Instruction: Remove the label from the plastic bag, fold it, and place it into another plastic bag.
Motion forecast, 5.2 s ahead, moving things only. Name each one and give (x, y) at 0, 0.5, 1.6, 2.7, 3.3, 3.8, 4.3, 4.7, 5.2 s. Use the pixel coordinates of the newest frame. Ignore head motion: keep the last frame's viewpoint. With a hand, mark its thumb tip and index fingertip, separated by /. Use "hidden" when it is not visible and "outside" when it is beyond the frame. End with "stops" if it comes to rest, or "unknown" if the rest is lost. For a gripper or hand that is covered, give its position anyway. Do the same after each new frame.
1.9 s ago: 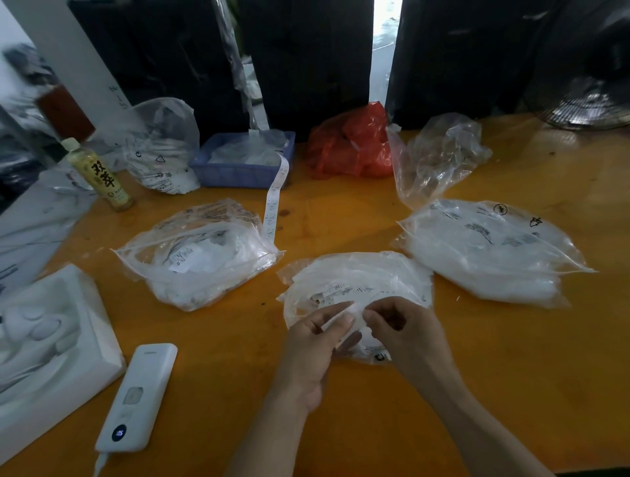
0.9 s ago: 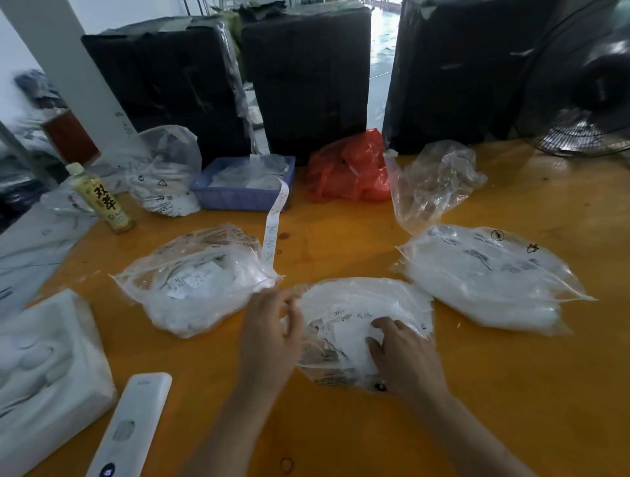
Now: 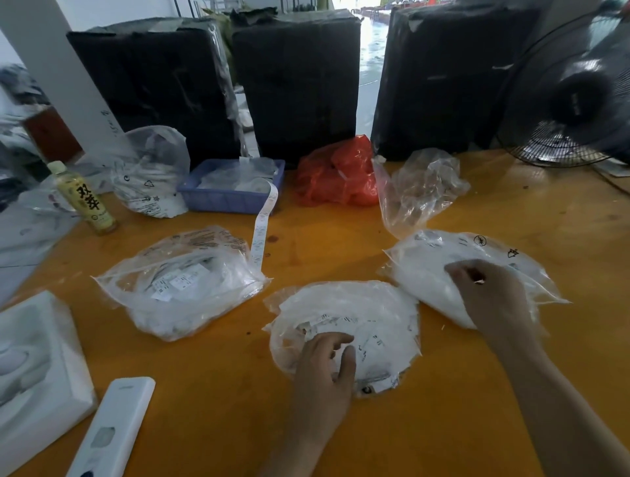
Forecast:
white printed label: hidden hidden hidden (364, 339) (377, 326) (368, 327) (358, 341) (356, 343) (350, 350)
small clear plastic pouch: (448, 269) (335, 344) (316, 354) (321, 358) (331, 358) (338, 362) (344, 364) stops
left hand: (355, 340)/(357, 334) (335, 330)/(343, 327) (311, 341)/(316, 332) (319, 348)/(328, 345) (329, 350)/(338, 345) (337, 349)/(342, 340) (346, 348)/(346, 336) (344, 350)/(348, 340) (342, 353)/(345, 339)
right hand: (453, 263)/(447, 274) (344, 341)/(340, 354) (342, 335)/(347, 326) (358, 331)/(355, 322) (371, 339)/(386, 307) (372, 318)/(368, 321) (368, 326)/(359, 326) (370, 329)/(361, 328) (364, 346)/(354, 341)

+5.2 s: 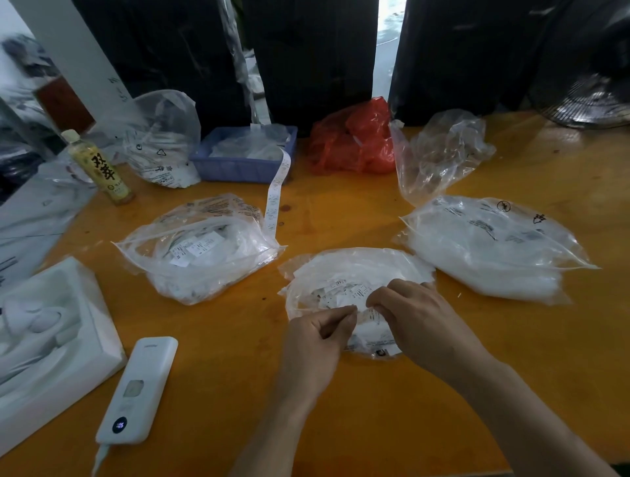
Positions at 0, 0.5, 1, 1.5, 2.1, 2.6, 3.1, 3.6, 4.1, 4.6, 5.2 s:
white printed label: (365, 312) (362, 305) (341, 332) (202, 240) (196, 244) stops
small clear plastic pouch: (360, 323) (359, 310) (343, 335) (202, 242) (196, 244) hidden hidden hidden hidden hidden hidden
white printed label: hidden hidden hidden hidden (357, 301) (350, 307) (352, 312) (362, 307) (369, 303) (391, 278) (395, 275)
small clear plastic pouch: hidden hidden hidden hidden hidden hidden (474, 238) (429, 261) (358, 301) (352, 306) (347, 302)
left hand: (357, 315)/(360, 302) (352, 312)/(355, 308) (346, 314)/(347, 305) (191, 226)/(183, 235) (344, 306)/(346, 301) (351, 298)/(359, 298) (350, 321)/(343, 283) (370, 284)/(379, 288) (349, 291)/(362, 286) (350, 295)/(357, 294) (345, 294)/(350, 287)
right hand: (379, 310)/(369, 304) (377, 294)/(384, 282) (356, 315)/(357, 309) (369, 307)/(365, 308) (362, 302)/(364, 292) (396, 267)/(397, 285) (490, 236)/(484, 247) (444, 239)/(433, 260) (388, 282)/(374, 294) (394, 268)/(388, 293) (397, 273)/(394, 283)

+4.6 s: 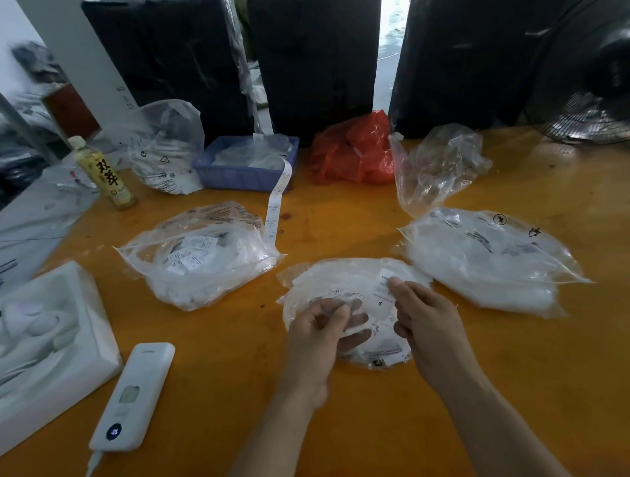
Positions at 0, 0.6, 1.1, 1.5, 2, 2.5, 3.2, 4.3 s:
white printed label: (388, 288) (392, 285) (391, 280) (384, 296) (386, 300) (384, 305) (378, 303) (344, 321)
left hand: (348, 304)/(355, 304) (342, 303)/(347, 296) (364, 316)/(354, 305) (370, 320)/(363, 313) (363, 322)/(356, 309) (360, 323)/(354, 309) (365, 319)/(352, 306) (358, 319)/(353, 309)
right hand: (391, 278)/(385, 302) (394, 283)/(391, 293) (387, 290)/(388, 275) (376, 302)/(384, 296) (377, 303)/(383, 297) (378, 310)/(383, 303) (374, 306)/(379, 301) (362, 324)/(361, 318)

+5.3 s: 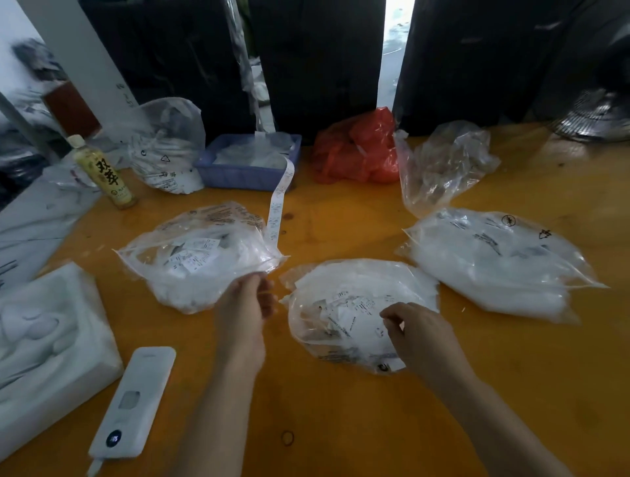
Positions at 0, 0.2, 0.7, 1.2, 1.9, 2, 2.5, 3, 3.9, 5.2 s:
white printed label: hidden (369, 324) (364, 320) (354, 332) (357, 339) (357, 340) (355, 341) (361, 339) (358, 323) (413, 305)
small clear plastic pouch: hidden hidden hidden hidden (476, 264) (477, 260) (487, 262) (510, 235) (354, 319) (350, 330)
left hand: (258, 278)/(268, 280) (329, 317)/(338, 323) (351, 313)/(361, 324) (351, 326)/(354, 317) (351, 329)/(365, 326) (351, 330)/(365, 327) (348, 331)/(363, 328) (352, 327)/(373, 324) (339, 298)/(360, 296) (351, 335)/(348, 316)
right hand: (386, 316)/(379, 308) (371, 325)/(371, 301) (376, 312)/(373, 308) (473, 251)/(471, 246) (491, 266)/(479, 274) (491, 257)/(485, 268) (507, 268)/(499, 281) (500, 228)/(501, 233) (373, 320)/(361, 318) (399, 310)/(399, 318)

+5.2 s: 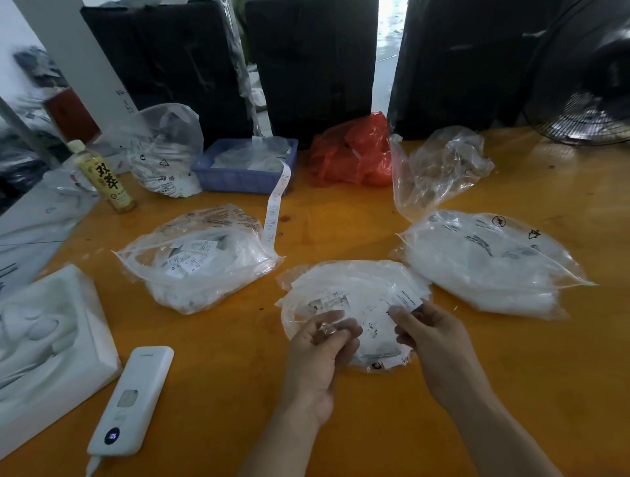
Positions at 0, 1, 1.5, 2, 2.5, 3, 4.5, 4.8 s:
white printed label: (404, 302) (403, 303) (394, 315) (364, 324) (353, 323) (192, 244) (198, 249) (198, 249)
small clear plastic pouch: (344, 328) (354, 328) (356, 329) (357, 330) (350, 327) (192, 247) (198, 250) hidden
white printed label: hidden hidden hidden hidden hidden hidden (365, 325) (377, 307)
left hand: (344, 332)/(342, 314) (358, 324)/(359, 315) (354, 322)/(360, 317) (351, 321)/(352, 314) (337, 323)/(339, 316) (209, 249)/(212, 256) (353, 308)/(356, 301) (367, 315)/(355, 296)
right hand: (390, 307)/(391, 315) (387, 301)/(391, 294) (383, 313)/(381, 310) (378, 314)/(380, 305) (369, 314)/(371, 313) (376, 311)/(374, 311) (372, 307)/(376, 309) (387, 292)/(393, 303)

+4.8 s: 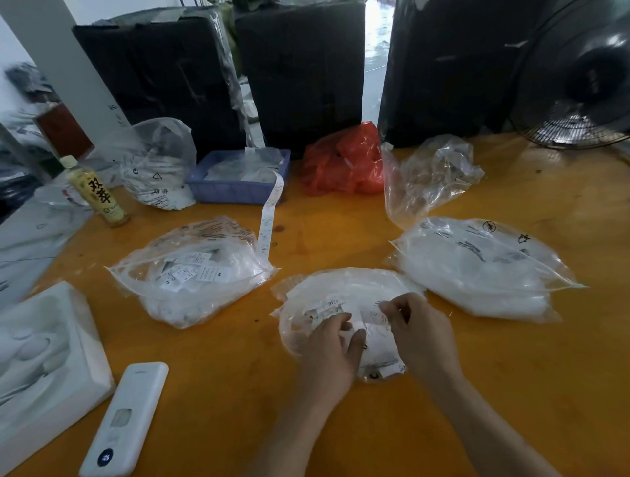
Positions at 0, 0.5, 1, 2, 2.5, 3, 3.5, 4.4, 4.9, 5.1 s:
white printed label: (372, 316) (335, 321) (344, 327) (367, 329) (376, 341) (395, 307) (404, 311) (387, 306) (372, 314) (371, 318)
small clear plastic pouch: hidden hidden (459, 272) (371, 323) (373, 345) (353, 335) (352, 334) (355, 336) stops
left hand: (362, 324)/(350, 305) (351, 323)/(347, 312) (348, 334)/(352, 331) (355, 303)/(372, 308) (367, 325)/(382, 332) (353, 324)/(356, 320) (348, 323)/(354, 316) (359, 329)/(357, 320) stops
right hand: (381, 300)/(388, 311) (460, 259)/(456, 257) (463, 266)/(465, 275) (370, 334)/(381, 311) (367, 318)/(358, 329) (398, 301)/(390, 300) (395, 306)/(397, 303) (389, 309)/(390, 299) (375, 313)/(374, 305) (376, 318)/(373, 309)

